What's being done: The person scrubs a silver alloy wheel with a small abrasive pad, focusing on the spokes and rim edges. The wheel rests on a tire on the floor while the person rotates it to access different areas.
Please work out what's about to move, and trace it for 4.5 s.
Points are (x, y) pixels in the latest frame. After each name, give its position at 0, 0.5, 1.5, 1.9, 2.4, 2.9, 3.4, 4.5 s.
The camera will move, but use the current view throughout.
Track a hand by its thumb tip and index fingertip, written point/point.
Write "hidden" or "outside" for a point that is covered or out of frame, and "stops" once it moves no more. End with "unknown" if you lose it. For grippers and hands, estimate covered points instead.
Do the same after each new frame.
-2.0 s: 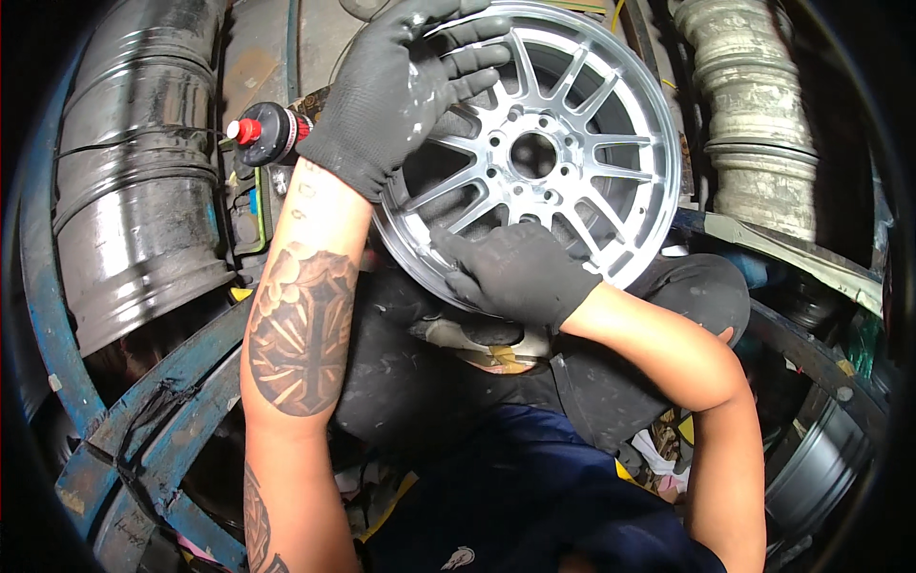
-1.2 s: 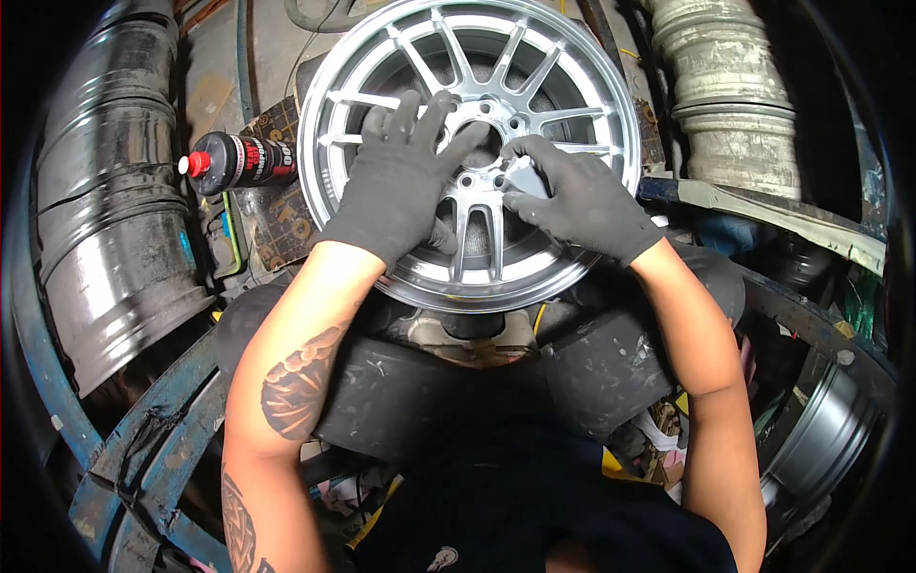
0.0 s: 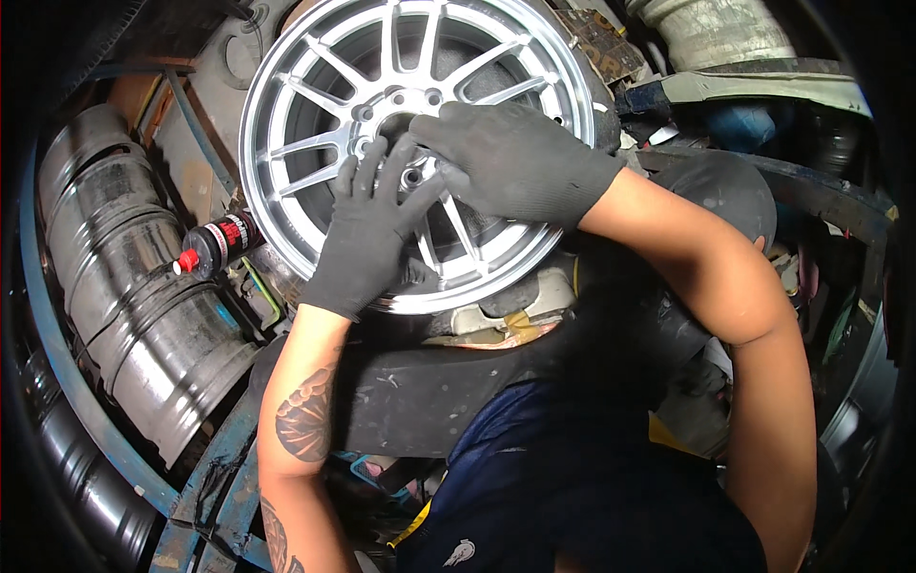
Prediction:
small gray abrasive pad: hidden hidden (473, 99) (466, 97) (469, 91) (449, 125) (426, 243) hidden
left hand: (420, 259)/(439, 173) (405, 206)/(391, 179) (438, 237)/(435, 212) (476, 274)/(470, 270) (339, 202)/(327, 208) (319, 188)/(317, 196) (347, 112)/(343, 110) (368, 147)/(357, 101)
right hand: (449, 171)/(421, 131) (458, 148)/(438, 107) (466, 122)/(447, 78) (456, 125)/(442, 85) (453, 116)/(446, 106) (432, 145)/(435, 140) (414, 275)/(412, 247) (462, 248)/(417, 220)

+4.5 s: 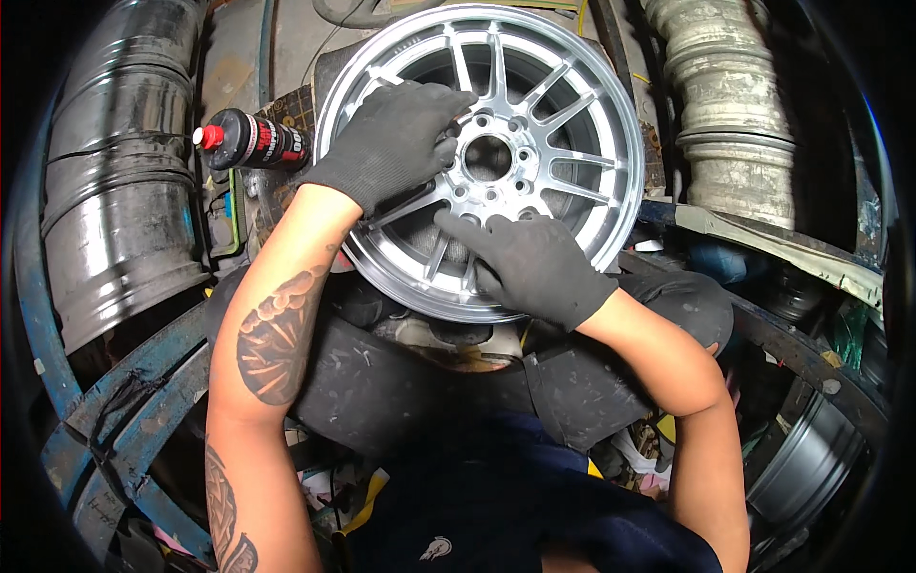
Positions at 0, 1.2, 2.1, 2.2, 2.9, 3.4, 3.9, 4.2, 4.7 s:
left hand: (453, 139)/(466, 96) (434, 118)/(439, 88) (435, 118)/(441, 94) (437, 122)/(442, 96) (433, 117)/(435, 88) (439, 124)/(441, 97) (432, 131)/(426, 113) (422, 142)/(417, 121) (423, 150)/(419, 124)
right hand: (485, 264)/(458, 223) (489, 258)/(459, 240) (486, 256)/(457, 238) (490, 257)/(462, 239) (484, 252)/(465, 245) (482, 258)/(458, 248) (482, 255)/(460, 246) (481, 259)/(465, 250) (502, 237)/(482, 221)

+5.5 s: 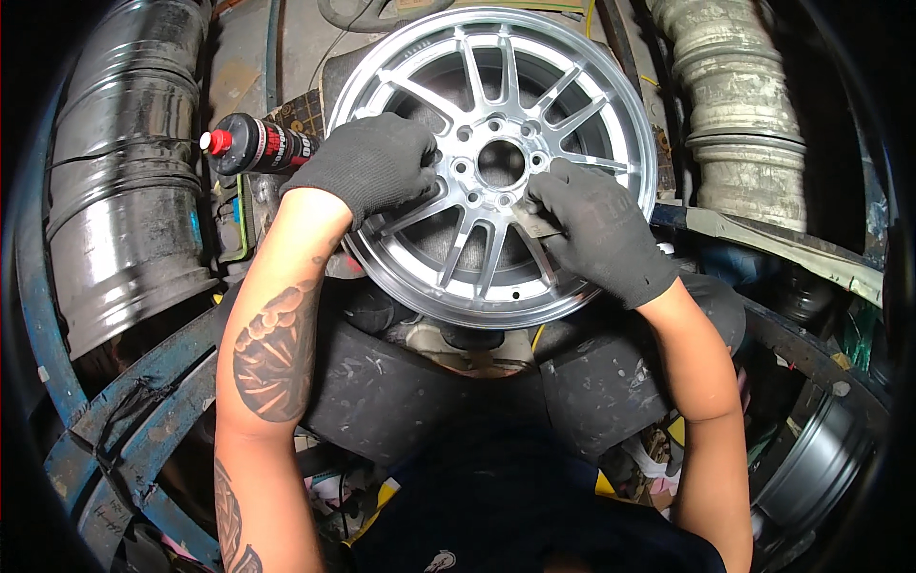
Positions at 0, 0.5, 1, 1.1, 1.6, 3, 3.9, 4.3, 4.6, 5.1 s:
small gray abrasive pad: (535, 222) (537, 223) (551, 213) (552, 212) (545, 211) (583, 205) (563, 205) (557, 201) (556, 196) (550, 187)
left hand: (429, 175)/(410, 160) (428, 174)/(414, 151) (472, 214)/(483, 120) (479, 221)/(490, 129) (456, 212)/(469, 121) (478, 218)/(486, 132) (438, 131)/(400, 101) (432, 78)/(437, 95) (429, 65)/(433, 74) (408, 65)/(413, 63)
right hand: (527, 220)/(543, 198) (535, 235)/(547, 217) (559, 227)/(553, 199) (559, 226)/(553, 197) (555, 222)/(552, 199) (589, 220)/(577, 179) (568, 226)/(557, 194) (554, 221)/(552, 190) (552, 213)/(552, 184) (541, 198)/(545, 174)

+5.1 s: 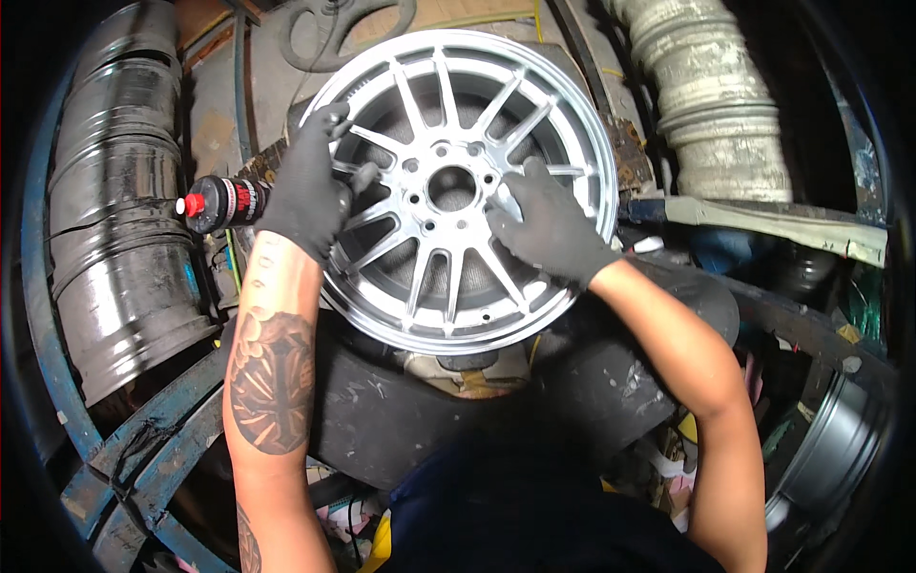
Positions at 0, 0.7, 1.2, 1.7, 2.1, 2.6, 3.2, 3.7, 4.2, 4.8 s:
small gray abrasive pad: (507, 203) (508, 251) (514, 203) (547, 178) (538, 188) (513, 203) (435, 264) (429, 271) (456, 272) (481, 281)
left hand: (343, 110)/(353, 105) (403, 128)/(403, 129) (370, 191)/(346, 183) (382, 242)/(381, 188) (354, 231)/(374, 185) (370, 231)/(373, 202) (382, 244)/(384, 192) (386, 256)/(391, 199) (393, 225)/(385, 191) (403, 202)/(384, 202)
right hand: (497, 216)/(502, 191) (516, 268)/(513, 239) (513, 219)/(521, 201) (534, 198)/(550, 176) (528, 205)/(547, 185) (513, 224)/(521, 201) (452, 281)/(441, 253) (442, 285)/(441, 258) (471, 288)/(473, 264) (494, 294)/(483, 254)

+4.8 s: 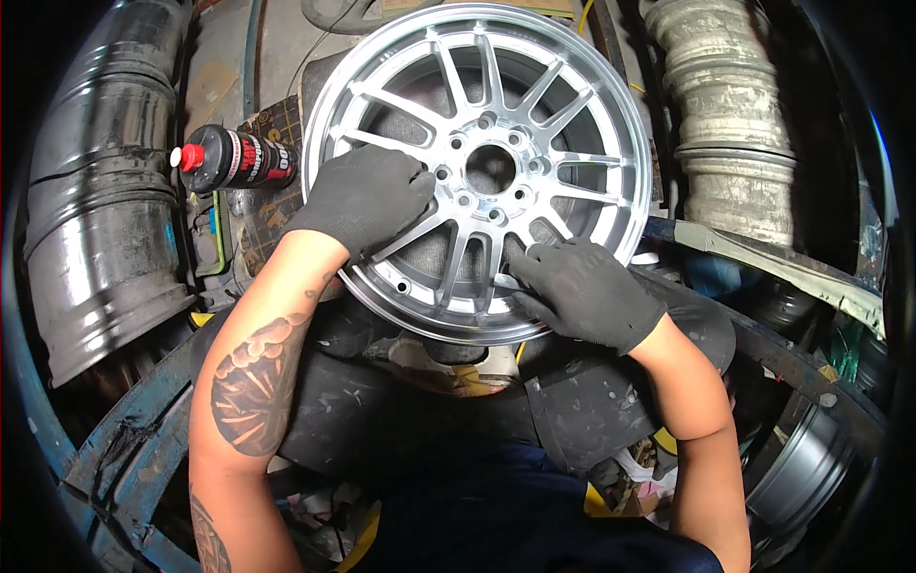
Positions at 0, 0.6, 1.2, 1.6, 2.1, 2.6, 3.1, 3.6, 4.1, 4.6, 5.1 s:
small gray abrasive pad: (508, 282) (507, 283) (516, 281) (527, 282) (532, 279) (530, 280) (523, 280) (520, 268) (524, 260) (508, 262) (514, 255)
left hand: (435, 187)/(408, 182) (421, 180)/(395, 182) (410, 190)/(408, 172) (412, 177)/(397, 165) (406, 220)/(397, 175) (401, 252)/(413, 168) (421, 274)/(414, 164) (441, 273)/(489, 203) (448, 238)/(499, 207) (439, 269)/(508, 213) (445, 253)/(508, 207)
right hand: (521, 297)/(514, 255) (524, 299)/(536, 284) (534, 294)/(537, 278) (542, 298)/(545, 275) (542, 296)/(550, 271) (542, 298)/(550, 273) (534, 300)/(540, 274) (530, 288)/(527, 259) (534, 276)/(538, 249) (527, 276)/(505, 238) (529, 271)/(521, 242)

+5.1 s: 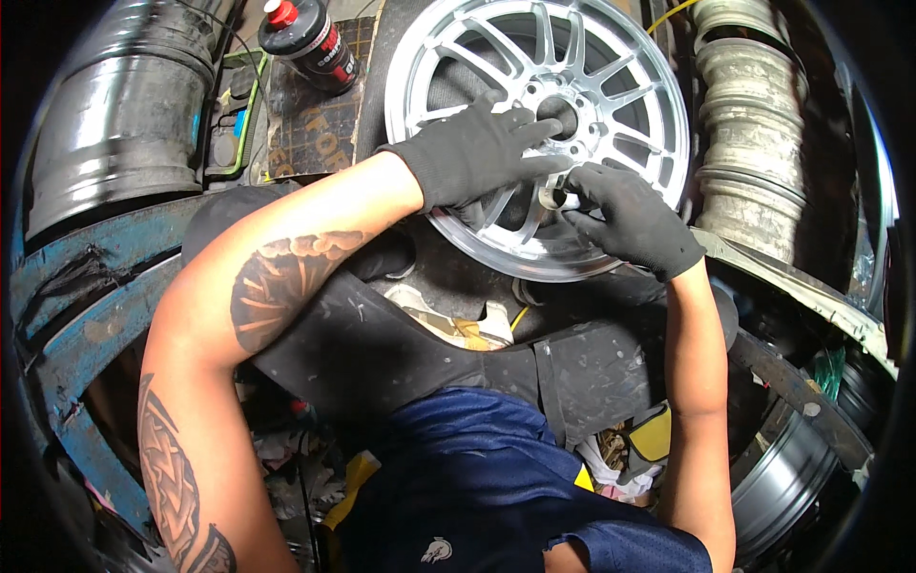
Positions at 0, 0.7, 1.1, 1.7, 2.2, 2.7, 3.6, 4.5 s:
silver alloy wheel: (551, 122) (553, 124) (550, 117) (546, 113) (539, 110) (531, 107) (531, 107) (524, 102)
small gray abrasive pad: (560, 199) (562, 198) (560, 193) (593, 194) (596, 205) (589, 210) (593, 213) (602, 201)
left hand: (487, 187)/(561, 158) (513, 155)/(516, 127) (478, 222)/(459, 199) (452, 213)/(443, 206) (448, 208)/(437, 201) (445, 210)/(425, 200) (445, 205)/(421, 190) (432, 184)/(415, 171)
right hand: (570, 217)/(569, 189) (572, 214)/(575, 190) (583, 212)/(582, 187) (606, 216)/(609, 178) (612, 226)/(612, 194) (612, 227)/(606, 200) (610, 231)/(608, 192) (614, 222)/(619, 192)

